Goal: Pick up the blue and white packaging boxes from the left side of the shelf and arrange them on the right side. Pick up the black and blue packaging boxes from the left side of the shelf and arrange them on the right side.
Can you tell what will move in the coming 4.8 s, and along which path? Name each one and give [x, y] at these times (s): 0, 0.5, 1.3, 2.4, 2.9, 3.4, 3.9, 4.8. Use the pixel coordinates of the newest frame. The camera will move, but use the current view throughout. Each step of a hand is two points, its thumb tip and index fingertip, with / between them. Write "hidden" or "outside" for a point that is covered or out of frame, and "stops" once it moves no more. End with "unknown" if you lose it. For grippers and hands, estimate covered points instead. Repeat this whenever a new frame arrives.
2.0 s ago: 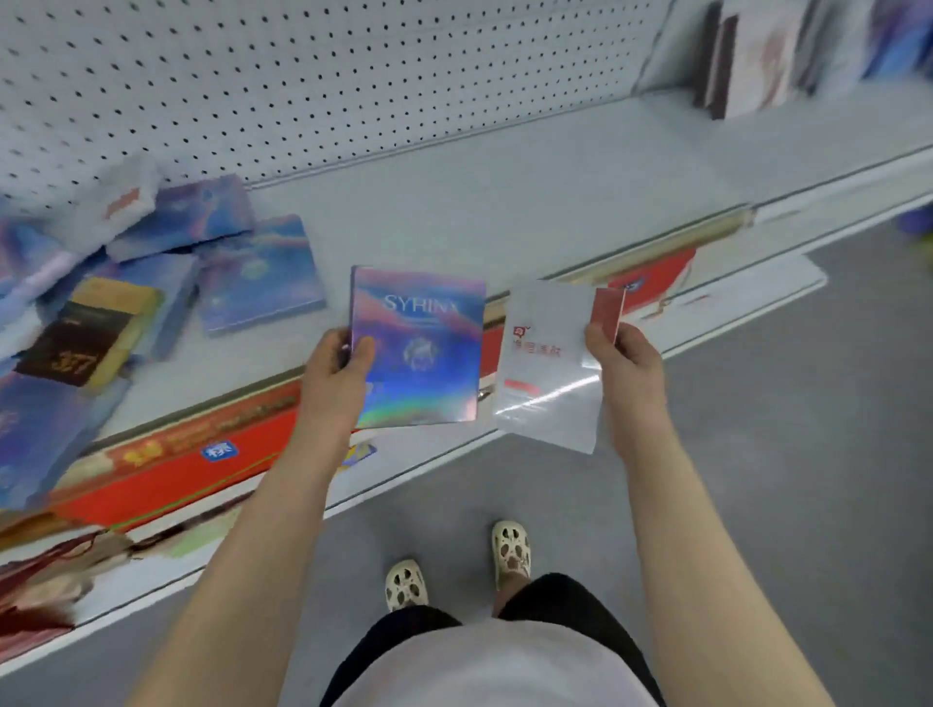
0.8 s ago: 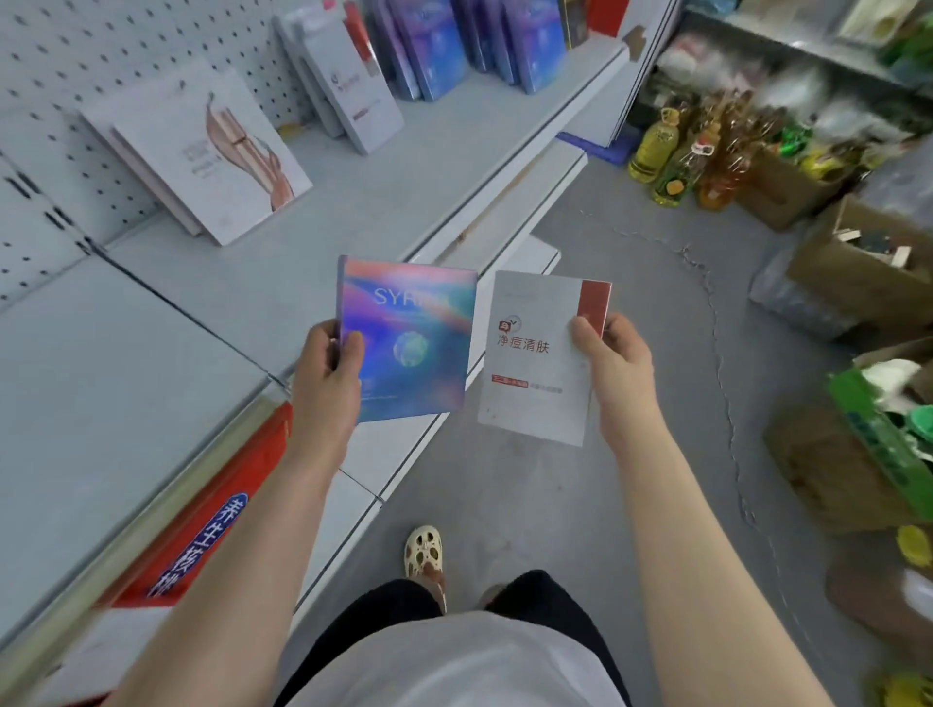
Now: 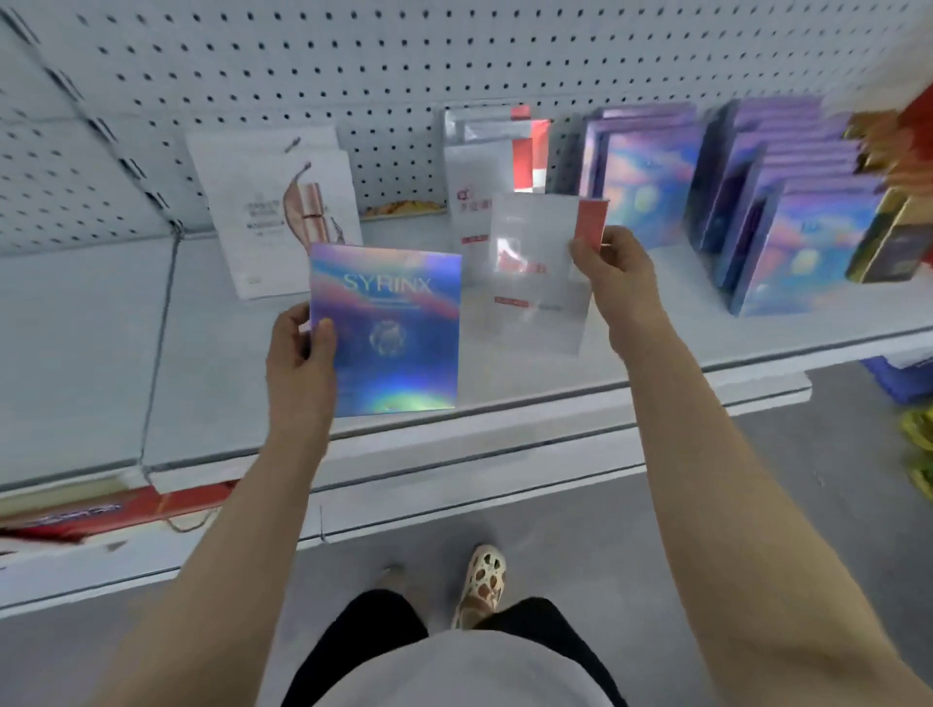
blue holographic SYRINX box: [388, 331] [425, 282] [598, 265] [707, 183] [722, 178] [674, 220] hidden hidden
white box with red corner: [541, 273] [512, 223] [504, 227] stops
left hand: [326, 324]/[324, 311] [355, 288]/[355, 282] [529, 270]/[527, 262] [641, 240]/[612, 206] [600, 253]/[593, 231] [403, 467]/[403, 442] outside outside
right hand: [573, 246]/[580, 246] [539, 201]/[543, 182] [602, 230]/[595, 229] [694, 170]/[682, 136] [668, 196]/[655, 176] [484, 357]/[467, 344] [90, 603]/[78, 584] outside

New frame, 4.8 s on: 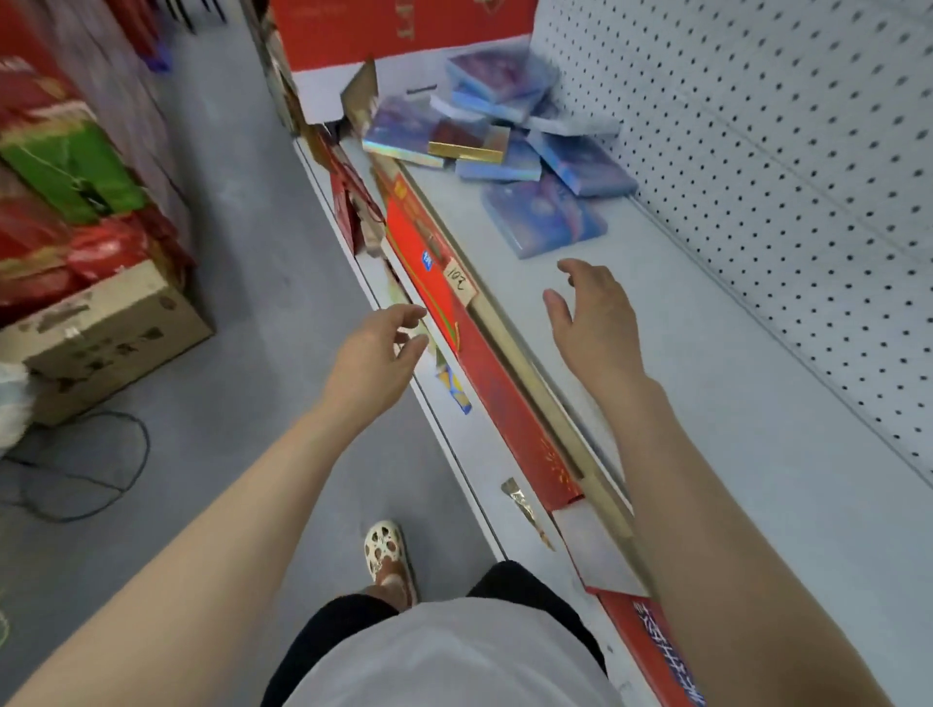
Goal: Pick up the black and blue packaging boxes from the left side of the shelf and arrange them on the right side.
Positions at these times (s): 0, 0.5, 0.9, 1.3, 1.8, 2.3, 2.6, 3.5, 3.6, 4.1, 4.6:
black and gold 377 box: [468, 140] [468, 140] [473, 134] [497, 148] [495, 154] [497, 176] [516, 237] outside outside outside hidden
blue holographic SYRINX box: [542, 214] [542, 214] [541, 214] [540, 222] [546, 213] [547, 244] [528, 316] outside outside hidden hidden
left hand: [420, 334]/[424, 313] [421, 167]/[426, 148] [460, 151]/[463, 128] [473, 165]/[481, 145] [481, 172]/[476, 136] [485, 164]/[483, 161] [502, 218]/[513, 220] outside outside outside unknown
right hand: [554, 293]/[564, 269] [523, 212]/[569, 202] [511, 229]/[560, 214] [535, 215]/[586, 235] [549, 199]/[585, 221] [568, 232]/[573, 244] [539, 315]/[549, 329] outside outside unknown

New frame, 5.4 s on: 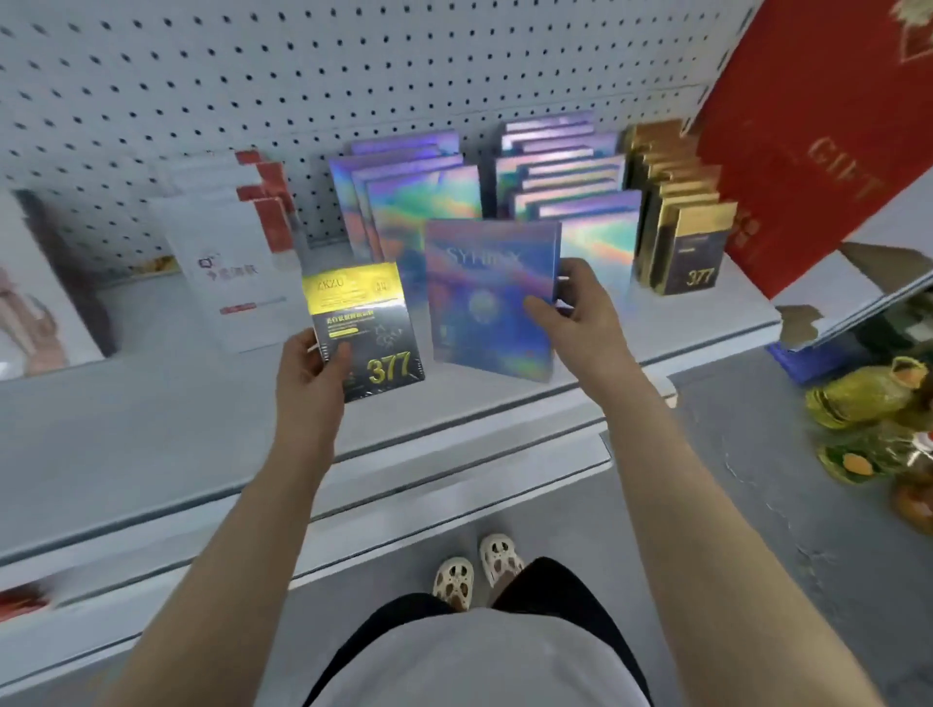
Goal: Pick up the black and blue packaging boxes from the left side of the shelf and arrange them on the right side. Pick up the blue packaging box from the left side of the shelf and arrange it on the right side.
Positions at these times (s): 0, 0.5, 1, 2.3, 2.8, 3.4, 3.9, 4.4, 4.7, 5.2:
black and gold 377 box: [363, 331] [338, 328] [349, 328] [728, 251] [719, 253] [730, 256] hidden hidden hidden hidden
blue holographic SYRINX box: [490, 299] [426, 255] [417, 256] stops
left hand: [346, 348]/[335, 333] [322, 357]/[306, 343] [332, 359]/[315, 344] [695, 319]/[665, 282] [684, 319]/[662, 284] [543, 380]/[541, 357] outside outside outside outside
right hand: [529, 304]/[539, 282] [452, 226]/[441, 156] [440, 217]/[435, 178] [732, 238]/[723, 216] [720, 249]/[715, 215] [599, 309]/[587, 306] [246, 580]/[234, 576] outside outside outside

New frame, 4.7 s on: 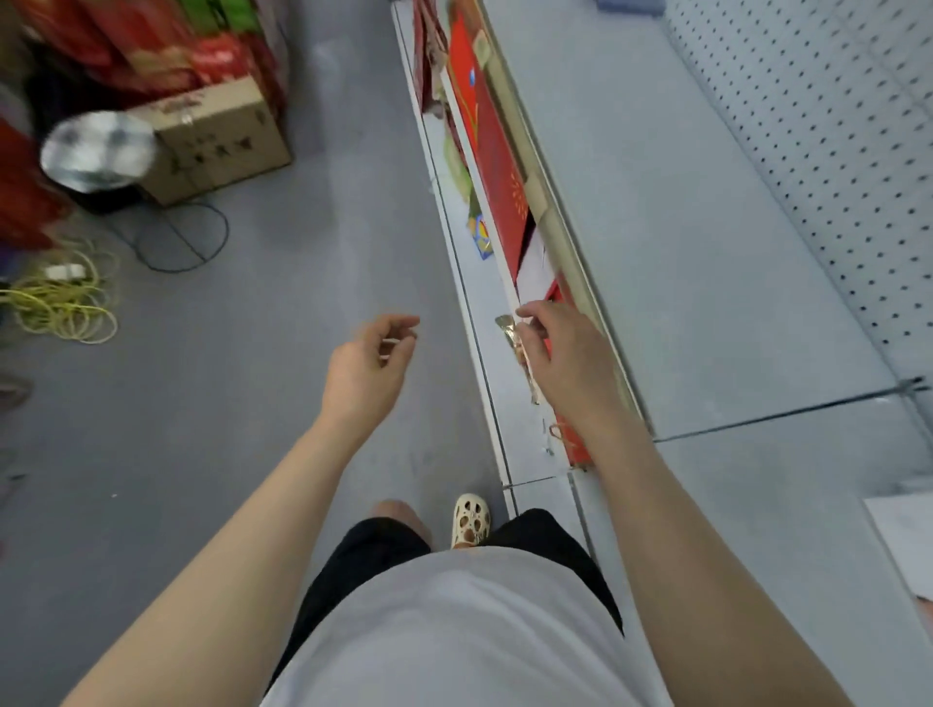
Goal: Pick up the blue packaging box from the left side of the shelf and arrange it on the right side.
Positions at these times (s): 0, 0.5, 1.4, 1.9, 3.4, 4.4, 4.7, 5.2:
blue holographic SYRINX box: hidden outside outside outside [441, 83] outside outside outside
blue holographic SYRINX box: hidden outside outside outside [377, 142] outside outside hidden
left hand: [407, 339]/[418, 324] [399, 118]/[408, 109] outside outside [451, 57]/[456, 63] [629, 658]/[644, 680] outside outside
right hand: [528, 325]/[520, 316] [494, 104]/[492, 103] outside outside [351, 159]/[348, 161] outside outside unknown

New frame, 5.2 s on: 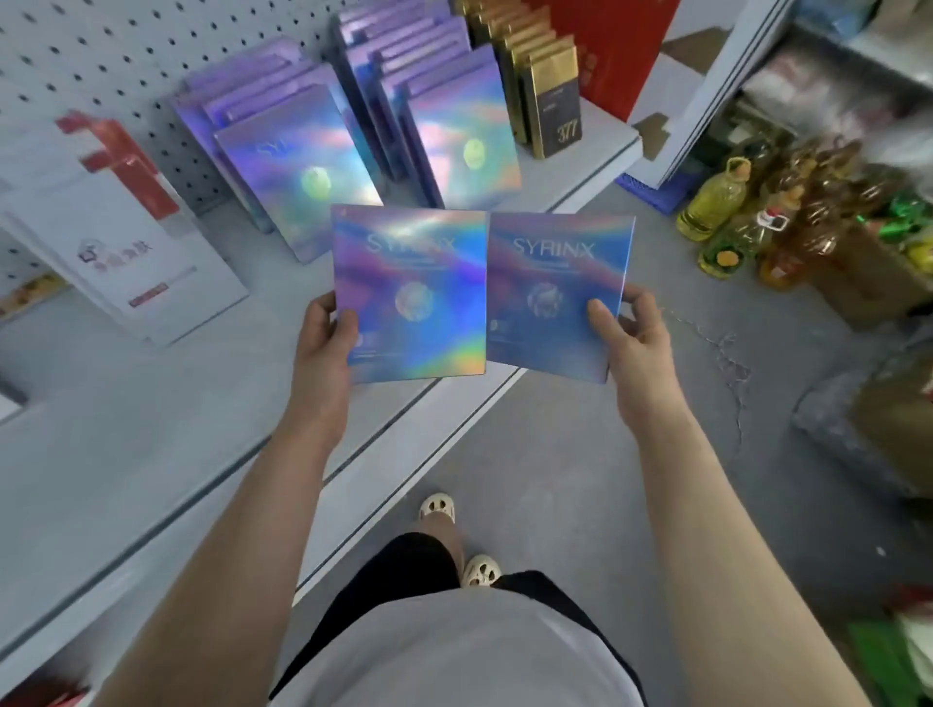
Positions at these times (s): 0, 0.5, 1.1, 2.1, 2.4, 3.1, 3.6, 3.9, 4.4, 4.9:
blue holographic SYRINX box: [411, 294] [253, 213] [259, 234] [329, 184] [329, 187] [314, 234] hidden hidden hidden hidden
blue holographic SYRINX box: [555, 296] [378, 187] [343, 172] [358, 92] [358, 92] hidden hidden hidden hidden hidden
left hand: [352, 314]/[356, 302] [206, 268]/[217, 269] [223, 309]/[222, 298] [321, 250]/[261, 212] [314, 258]/[260, 231] [75, 682]/[54, 655] outside outside unknown
right hand: [590, 304]/[599, 294] [415, 194]/[407, 129] [362, 146]/[334, 83] [327, 175]/[285, 137] [328, 169]/[285, 134] [107, 463]/[76, 465] outside outside outside unknown

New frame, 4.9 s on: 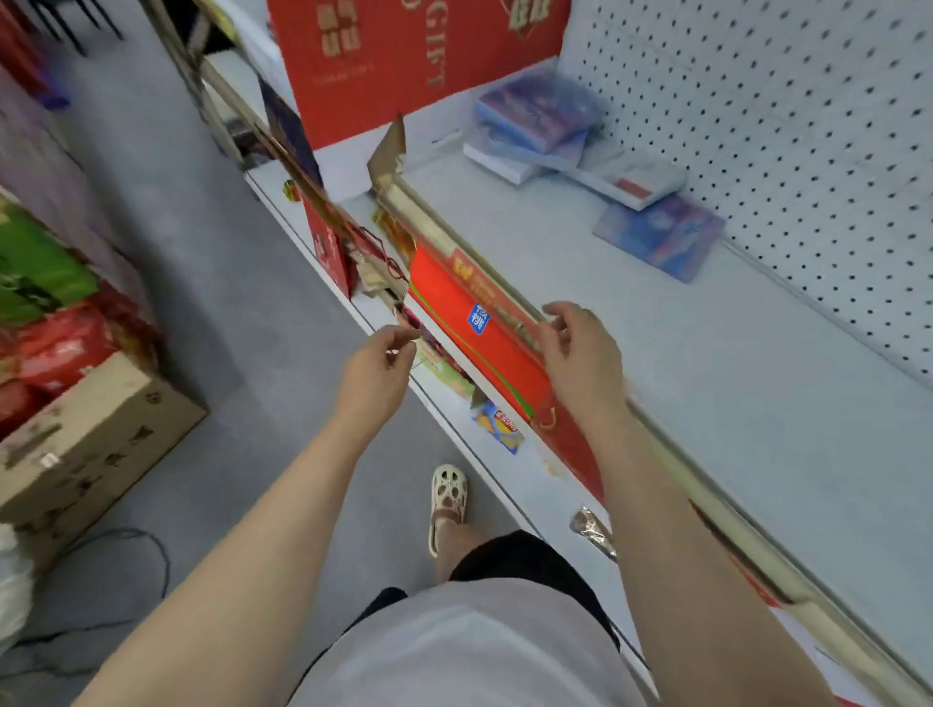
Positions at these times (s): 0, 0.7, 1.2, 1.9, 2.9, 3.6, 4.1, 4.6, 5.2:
blue holographic SYRINX box: [539, 108] [539, 70] [542, 99] [610, 138] [611, 245] outside hidden hidden hidden
blue holographic SYRINX box: hidden hidden [521, 97] [544, 151] [534, 213] [639, 638] outside outside hidden
left hand: [409, 346]/[421, 337] [509, 122]/[513, 93] [508, 161]/[518, 139] [528, 174]/[538, 148] [507, 185]/[511, 175] [659, 564]/[663, 585] outside outside unknown
right hand: [546, 325]/[544, 313] [549, 119]/[585, 113] [551, 126]/[599, 114] [625, 201]/[690, 182] [685, 323]/[692, 345] outside outside unknown

